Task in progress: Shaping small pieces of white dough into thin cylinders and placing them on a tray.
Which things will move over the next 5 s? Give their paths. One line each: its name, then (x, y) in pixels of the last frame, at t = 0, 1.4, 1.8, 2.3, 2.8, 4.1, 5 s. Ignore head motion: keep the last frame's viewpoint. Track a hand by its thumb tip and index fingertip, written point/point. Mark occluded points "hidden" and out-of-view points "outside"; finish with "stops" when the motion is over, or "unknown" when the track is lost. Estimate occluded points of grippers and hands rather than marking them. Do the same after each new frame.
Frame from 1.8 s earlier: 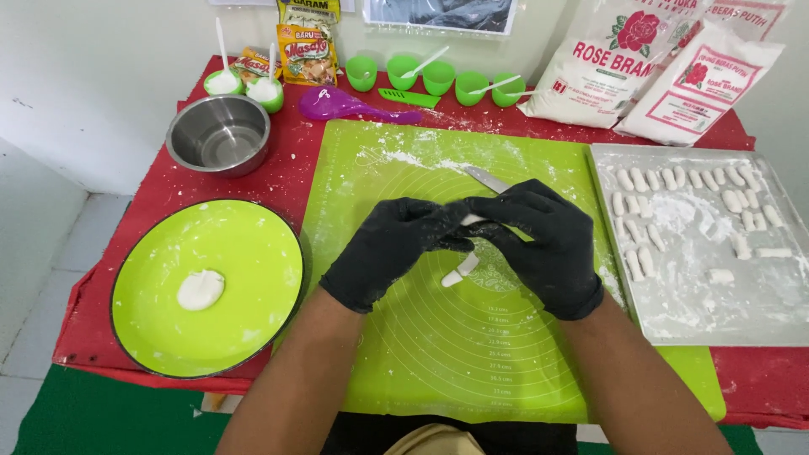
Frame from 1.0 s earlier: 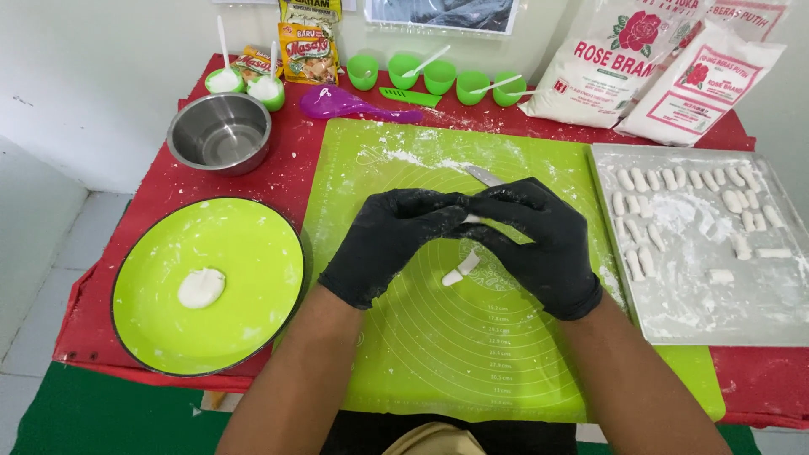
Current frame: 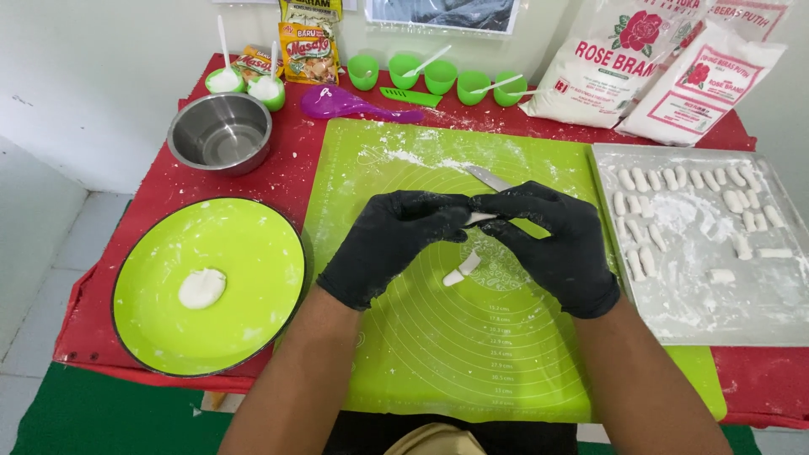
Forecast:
small white dough piece: (480, 217) (435, 238) (446, 225) (467, 220) (465, 232) hidden (681, 263)
left hand: (472, 220)/(470, 199) (400, 156)/(409, 145) (391, 154)/(400, 143) (394, 154)/(403, 143) (392, 154)/(406, 141) (388, 155)/(406, 140) (394, 165)/(412, 150)
right hand: (477, 221)/(476, 202) (439, 242)/(432, 223) (452, 227)/(443, 213) (493, 210)/(477, 194) (501, 264)/(464, 226) (486, 242)/(473, 236) (676, 273)/(679, 249)

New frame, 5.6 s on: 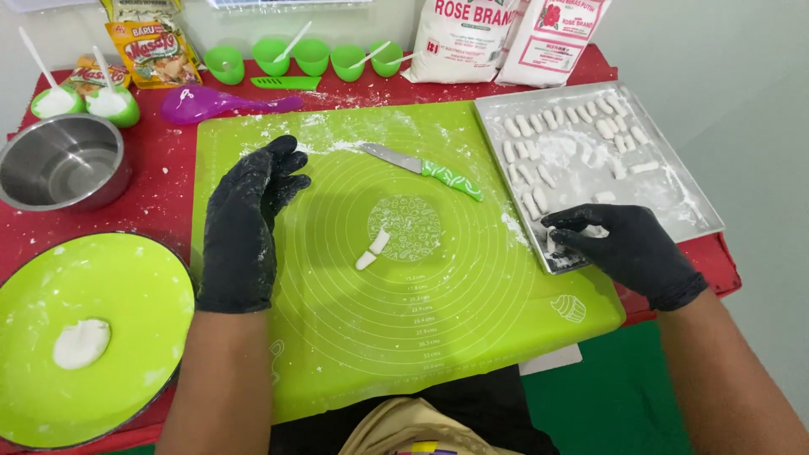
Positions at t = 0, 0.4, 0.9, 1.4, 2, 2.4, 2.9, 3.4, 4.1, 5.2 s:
left hand: (258, 162)/(283, 140) (259, 161)/(282, 141) (260, 163)/(282, 141) (259, 162)/(284, 142) (259, 161)/(284, 140) (228, 155)/(284, 140) (215, 149)/(286, 130) (231, 155)/(268, 137) (257, 159)/(275, 138) (260, 157)/(273, 138)
right hand: (558, 238)/(550, 224) (555, 231)/(545, 213) (560, 236)/(550, 212) (563, 244)/(546, 227) (576, 242)/(554, 227) (537, 158)/(539, 201) (243, 225)/(220, 195) (358, 246)/(345, 232) (366, 256)/(356, 251) (437, 184)/(422, 159)

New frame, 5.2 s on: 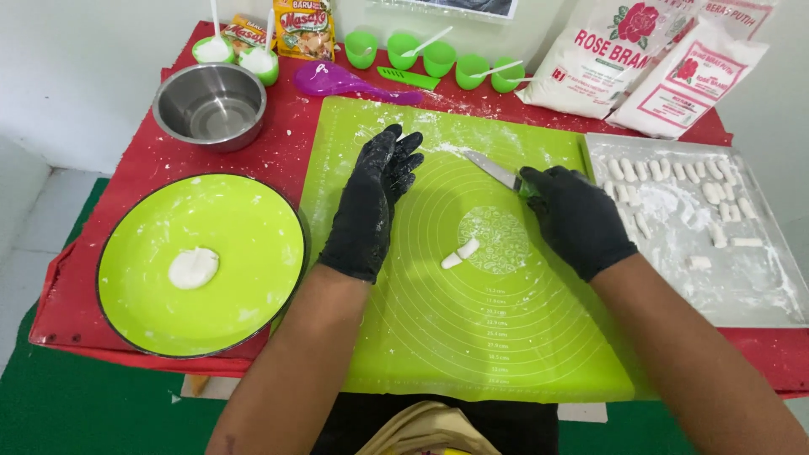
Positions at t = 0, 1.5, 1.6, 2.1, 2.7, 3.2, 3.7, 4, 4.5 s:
knife with green handle: (518, 185) (528, 289) (528, 291) (525, 301) (524, 302) (527, 307) (527, 314) (534, 308) (538, 301)
right hand: (533, 206)/(523, 179) (533, 313)/(529, 274) (531, 314)/(528, 276) (531, 324)/(526, 286) (532, 327)/(525, 287) (533, 332)/(528, 292) (533, 341)/(526, 300) (543, 339)/(534, 295) (548, 331)/(537, 289)

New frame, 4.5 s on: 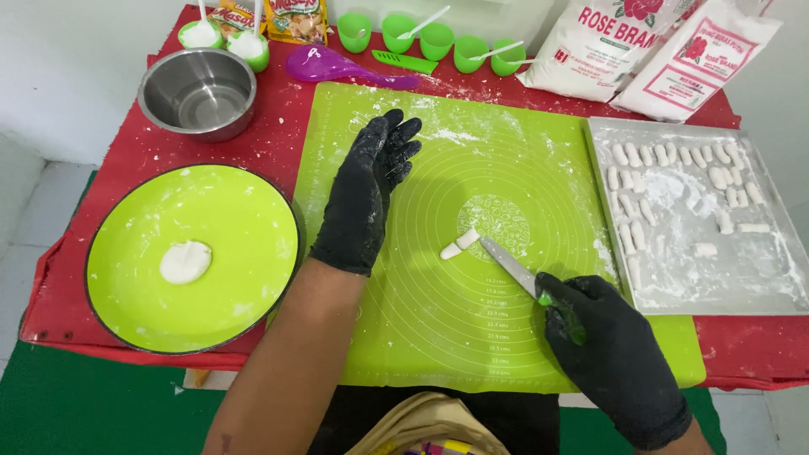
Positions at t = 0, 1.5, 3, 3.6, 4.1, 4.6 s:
knife with green handle: (540, 292) (531, 287) (529, 300) (530, 304) (524, 305) (531, 302)
right hand: (550, 322)/(539, 280) (541, 310)/(535, 270) (539, 326)/(530, 283) (539, 331)/(529, 288) (535, 334)/(522, 289) (538, 331)/(531, 287)

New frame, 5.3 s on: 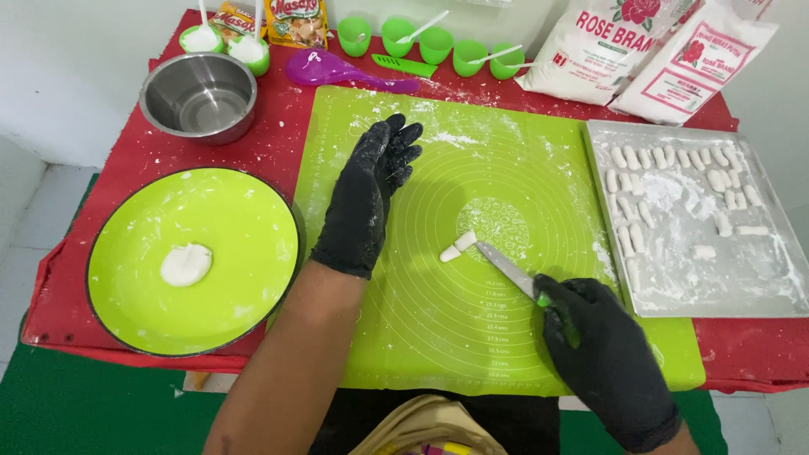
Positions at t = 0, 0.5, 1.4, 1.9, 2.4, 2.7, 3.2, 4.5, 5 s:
small white dough piece: (465, 240) (465, 240) (467, 249) (468, 248) (472, 250) (472, 251) (487, 246) (645, 275) (639, 276)
knife with green handle: (538, 294) (529, 185) (521, 181) stops
right hand: (550, 319)/(537, 279) (541, 202)/(535, 178) (466, 253)/(449, 250) (466, 255)/(457, 247) (464, 261)/(462, 243) (470, 260)/(468, 245) (484, 257)/(486, 245) (663, 275)/(662, 266) (653, 278)/(655, 270)

